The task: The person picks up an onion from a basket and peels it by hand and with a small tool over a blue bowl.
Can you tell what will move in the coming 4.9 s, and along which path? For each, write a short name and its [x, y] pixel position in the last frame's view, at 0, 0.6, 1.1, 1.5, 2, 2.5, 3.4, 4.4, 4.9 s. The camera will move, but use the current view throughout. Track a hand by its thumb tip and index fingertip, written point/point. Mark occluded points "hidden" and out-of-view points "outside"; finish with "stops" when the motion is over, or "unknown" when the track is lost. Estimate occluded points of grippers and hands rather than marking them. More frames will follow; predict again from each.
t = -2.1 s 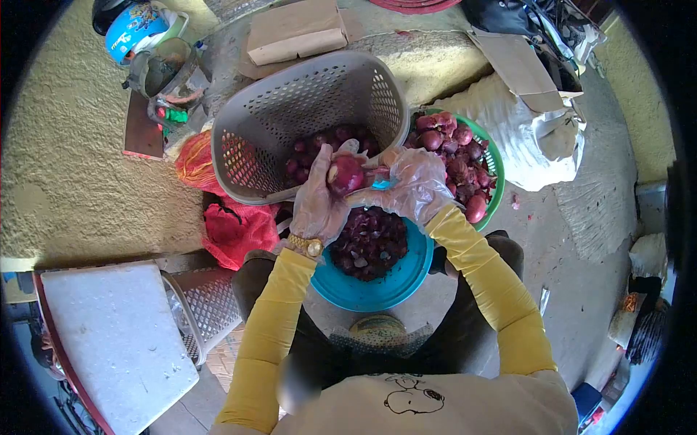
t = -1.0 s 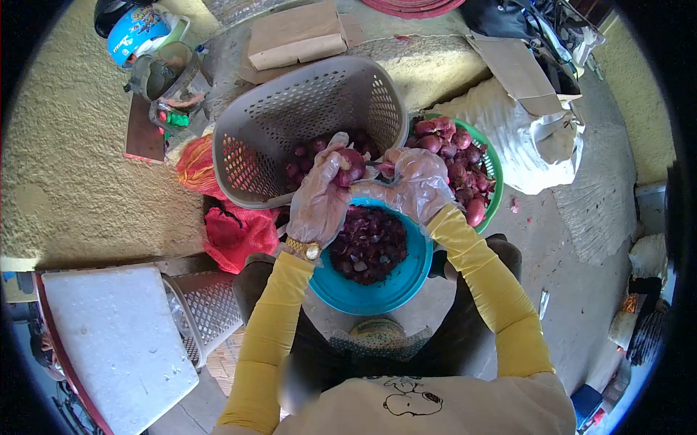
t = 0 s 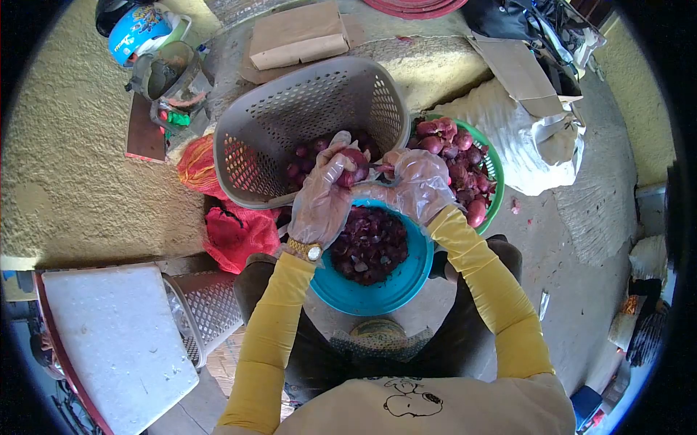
red onion: [353, 167] [353, 167] [354, 170] [354, 182] [354, 186] [356, 187] [354, 183] stops
small knife with a pink handle: [379, 166] [382, 168] [382, 169] [380, 179] [382, 180] [383, 182] [386, 177] stops
left hand: [338, 160]/[348, 150] [336, 158]/[349, 148] [337, 159]/[351, 142] [362, 189]/[353, 155] [348, 172]/[351, 161] [343, 162]/[365, 165] [340, 161]/[362, 153] [324, 155]/[352, 150] [336, 157]/[362, 152]
right hand: [360, 195]/[396, 170] [361, 191]/[397, 171] [363, 194]/[398, 170] [362, 205]/[393, 175] [364, 209]/[394, 173] [364, 211]/[394, 180] [363, 206]/[397, 173] [360, 202]/[391, 176] [363, 200]/[393, 171]

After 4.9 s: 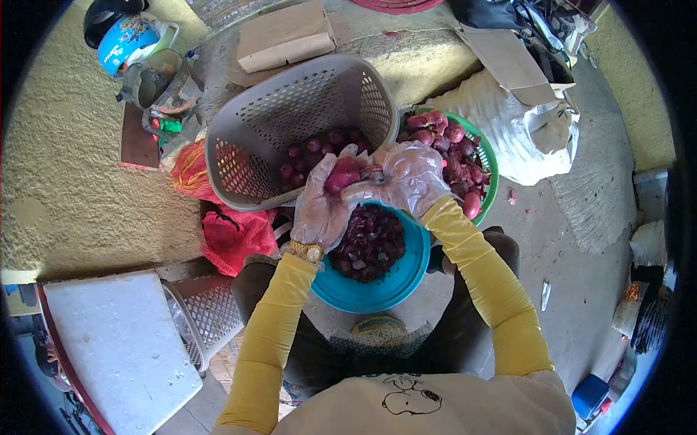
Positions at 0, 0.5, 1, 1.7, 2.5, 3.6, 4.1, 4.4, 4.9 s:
small knife with a pink handle: [372, 171] [370, 173] [370, 171] [366, 176] [365, 176] [364, 196] [368, 176] [373, 177] [366, 198]
left hand: [322, 156]/[349, 149] [317, 157]/[349, 145] [318, 155]/[341, 146] [313, 158]/[332, 149] [315, 154]/[334, 146] [313, 151]/[332, 148] [317, 156]/[341, 148] [324, 157]/[346, 147] [327, 157]/[350, 154]
right hand: [351, 197]/[381, 167] [348, 203]/[369, 167] [349, 201]/[381, 172] [344, 190]/[361, 190] [340, 200]/[363, 177] [344, 216]/[362, 194] [346, 194]/[363, 174] [349, 189]/[362, 181] [352, 217]/[377, 198]

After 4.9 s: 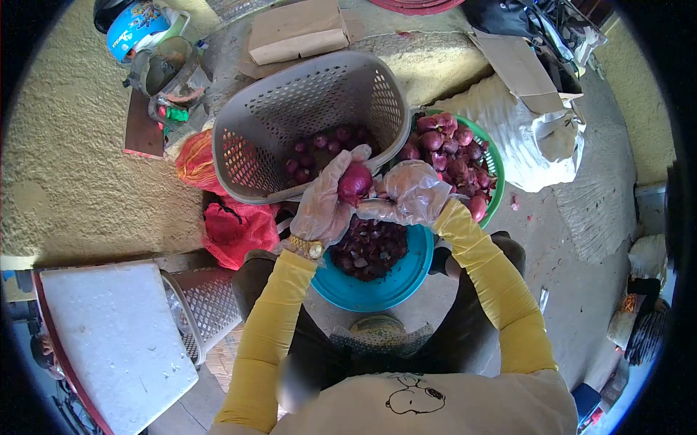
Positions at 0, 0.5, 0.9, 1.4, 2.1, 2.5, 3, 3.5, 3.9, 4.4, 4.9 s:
red onion: [355, 182] [351, 190] [341, 182] [349, 178] [349, 182] [344, 185] [328, 176] [331, 177] [332, 177] [340, 178] [347, 179]
small knife with a pink handle: [377, 196] [374, 211] [373, 192] [377, 180] [369, 211] [371, 221] [367, 223] [366, 223] [370, 221] [371, 181] [373, 180]
left hand: [342, 153]/[364, 151] [339, 159]/[360, 166] [327, 157]/[349, 155] [340, 160]/[352, 150] [343, 163]/[353, 150] [326, 154]/[348, 153] [304, 149]/[331, 148] [308, 148]/[335, 148] [313, 153]/[328, 149] [343, 172]/[340, 147] [331, 153]/[355, 153]
right hand: [363, 214]/[387, 197] [360, 234]/[373, 212] [359, 225]/[380, 192] [357, 199]/[374, 173] [354, 227]/[385, 212] [358, 247]/[387, 222] [362, 256]/[383, 224] [358, 236]/[378, 224] [366, 258]/[381, 222] [347, 207]/[372, 185] [351, 198]/[364, 180]

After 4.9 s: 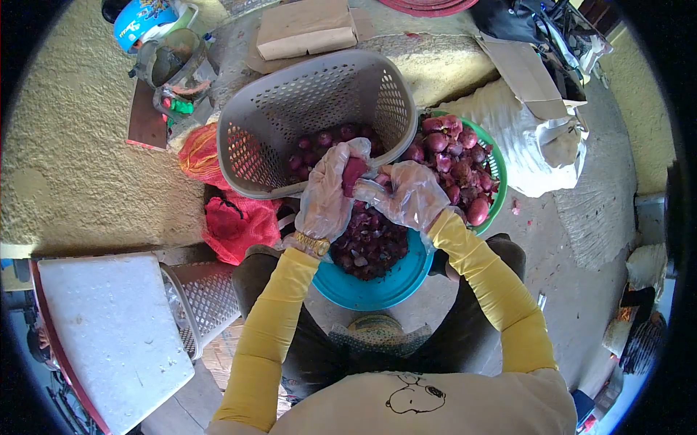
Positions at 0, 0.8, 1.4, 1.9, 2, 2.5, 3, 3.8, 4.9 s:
small knife with a pink handle: [380, 178] [376, 215] [384, 170] [385, 176] [386, 177] [385, 185] [374, 211] [388, 175] hidden
left hand: [339, 149]/[363, 151] [328, 148]/[347, 146] [368, 178]/[367, 150] [373, 181]/[373, 155] [370, 174]/[373, 155] [353, 160]/[374, 160] [360, 184]/[362, 156] [365, 178]/[359, 144] [355, 174]/[340, 139]
right hand: [357, 196]/[370, 178] [365, 245]/[386, 216] [365, 208]/[394, 175] [367, 198]/[381, 168] [368, 194]/[380, 169] [367, 199]/[383, 185] [363, 237]/[382, 209] [363, 192]/[379, 175] [364, 210]/[379, 199]

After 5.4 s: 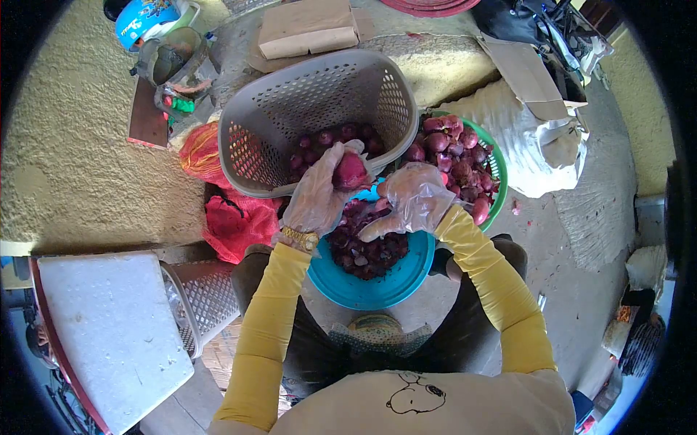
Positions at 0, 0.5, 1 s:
small knife with a pink handle: [383, 201] [380, 192] [385, 181]
left hand: [346, 158]/[353, 147] [364, 185]/[349, 141] [359, 179]/[362, 146]
right hand: [371, 239]/[390, 204] [365, 212]/[382, 190] [364, 215]/[394, 186]

